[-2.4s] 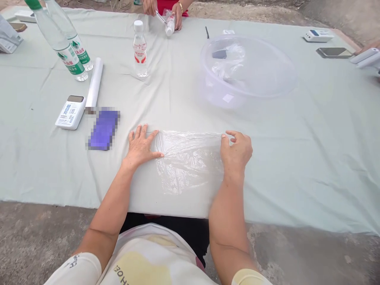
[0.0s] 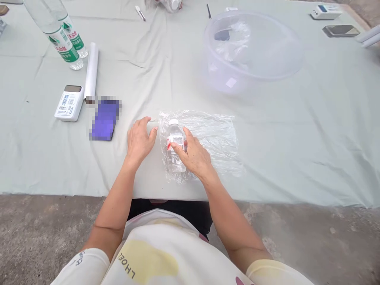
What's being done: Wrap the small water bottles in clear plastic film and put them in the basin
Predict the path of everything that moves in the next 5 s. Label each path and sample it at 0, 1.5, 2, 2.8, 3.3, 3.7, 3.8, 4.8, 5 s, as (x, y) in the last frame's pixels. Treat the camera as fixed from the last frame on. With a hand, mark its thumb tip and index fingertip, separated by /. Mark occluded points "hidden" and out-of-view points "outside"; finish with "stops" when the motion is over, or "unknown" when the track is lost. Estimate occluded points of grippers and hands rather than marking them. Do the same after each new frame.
small water bottle with red label: (176, 147) (176, 146) (178, 155) (178, 155) (191, 143) (199, 140) (201, 139) (203, 140) (208, 142)
clear plastic film sheet: (205, 142) (205, 142) (203, 144) (201, 152) (209, 147) (211, 141) (213, 141) (219, 136) (219, 134)
left hand: (154, 127)/(151, 120) (161, 163)/(159, 151) (166, 179)/(161, 178) (170, 178)/(174, 182) (200, 177)/(202, 184) (231, 183)/(226, 170) (233, 184)/(227, 169) (229, 188)/(224, 175) (234, 190)/(232, 175)
right hand: (172, 141)/(183, 128) (170, 155)/(181, 132) (155, 125)/(155, 128) (182, 123)/(177, 128) (190, 136)/(187, 128) (211, 131)/(202, 131) (217, 129)/(209, 123) (237, 105)/(233, 98) (212, 139)/(203, 137)

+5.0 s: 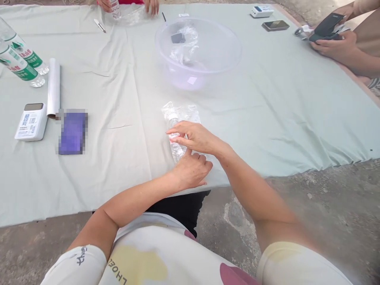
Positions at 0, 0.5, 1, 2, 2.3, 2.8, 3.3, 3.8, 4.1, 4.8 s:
small water bottle with red label: (177, 139) (199, 141) (193, 144) (127, 120) (125, 65) (121, 52) (123, 50) stops
clear plastic film sheet: (183, 131) (200, 138) (194, 141) (125, 118) (124, 63) (121, 51) (122, 46) stops
clear plastic film sheet: hidden hidden hidden hidden hidden hidden hidden (146, 60) (131, 134) (148, 139)
left hand: (206, 180)/(202, 166) (188, 157)/(188, 155) (199, 157)/(188, 149) (111, 128)/(129, 126) (141, 132)/(148, 131) (142, 131)/(149, 131) (142, 132)/(148, 131) (125, 126)/(146, 127) (128, 129)/(129, 129) (132, 135)/(136, 133)
right hand: (174, 136)/(168, 135) (203, 141)/(209, 135) (200, 146)/(193, 139) (130, 99)/(138, 100) (127, 45)/(137, 41) (116, 41)/(124, 39) (169, 27)/(174, 46) (159, 66)/(152, 73) (158, 136)/(153, 137) (162, 129)/(165, 134)

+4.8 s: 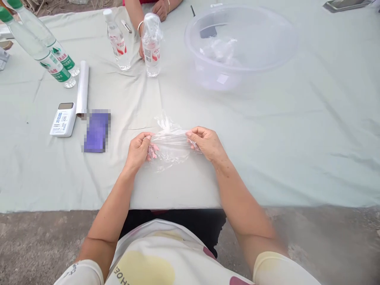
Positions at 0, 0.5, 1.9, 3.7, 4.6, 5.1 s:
small water bottle with red label: (118, 42) (118, 42) (118, 42) hidden (145, 152) (145, 150)
clear plastic film sheet: (169, 142) (165, 142) (171, 148) (158, 153) stops
left hand: (152, 137)/(156, 135) (107, 138)/(100, 129) (162, 164)/(155, 129) (163, 165)/(152, 128) (127, 149)/(123, 152) (133, 181)/(129, 188)
right hand: (185, 133)/(187, 138) (197, 135)/(197, 134) (176, 122)/(182, 116) unknown

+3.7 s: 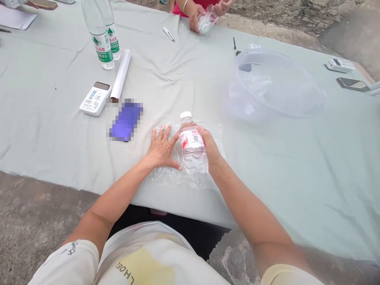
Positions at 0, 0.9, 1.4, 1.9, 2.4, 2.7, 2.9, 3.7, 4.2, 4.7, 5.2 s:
small water bottle with red label: hidden (171, 153) (173, 151) (165, 153) (169, 152) (170, 151) (169, 151) (166, 154) (177, 152) (189, 151) (208, 162)
clear plastic film sheet: (187, 158) (187, 158) (187, 158) (189, 158) (187, 157) (186, 157) (186, 157) (184, 159) (197, 166) (202, 159) (216, 160)
left hand: (180, 170)/(179, 131) (155, 144)/(148, 145) (152, 177)/(147, 183) (158, 185)/(152, 191) (155, 184)/(152, 192) (153, 183)/(150, 192) (153, 184)/(151, 192) (153, 182)/(152, 188) (179, 188)/(179, 194) (203, 202)/(208, 188) (220, 207)/(224, 204)

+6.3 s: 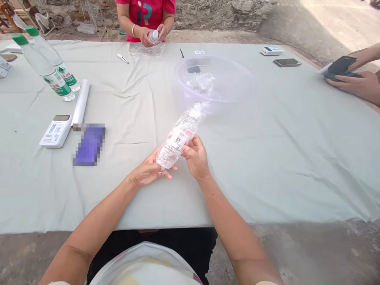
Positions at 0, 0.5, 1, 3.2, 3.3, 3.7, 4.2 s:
small water bottle with red label: (178, 139) (167, 143) (160, 149) (154, 79) stops
clear plastic film sheet: (180, 136) (176, 135) (163, 149) (155, 78) stops
clear plastic film sheet: hidden hidden hidden (207, 82) (224, 33) (152, 154) (163, 149)
left hand: (170, 167)/(173, 145) (152, 146)/(162, 145) (140, 143)/(149, 148) (151, 144)/(159, 143) (150, 143)/(158, 142) (147, 142)/(156, 141) (149, 142)/(157, 138)
right hand: (182, 146)/(182, 136) (208, 132)/(202, 129) (166, 138)/(173, 141) (207, 73)/(202, 69) (222, 49)/(218, 38) (159, 162)/(162, 170) (168, 146)/(169, 151)

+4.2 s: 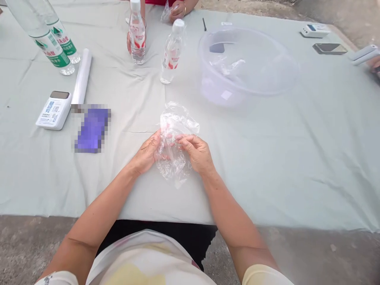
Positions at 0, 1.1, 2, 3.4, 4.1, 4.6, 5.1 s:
small water bottle with red label: (137, 33) (137, 33) (137, 33) (137, 33) (137, 33) (143, 79) (152, 142)
clear plastic film sheet: (175, 142) (176, 140) (171, 148) (162, 152) stops
left hand: (161, 133)/(169, 128) (150, 143)/(146, 121) (152, 167)/(155, 129) (149, 163)/(149, 126) (147, 136)/(144, 122) (145, 134)/(142, 121) (125, 122)/(124, 110)
right hand: (181, 140)/(181, 145) (212, 130)/(209, 124) (182, 153)/(182, 132) (177, 167)/(173, 151) (144, 83)/(153, 69) unknown

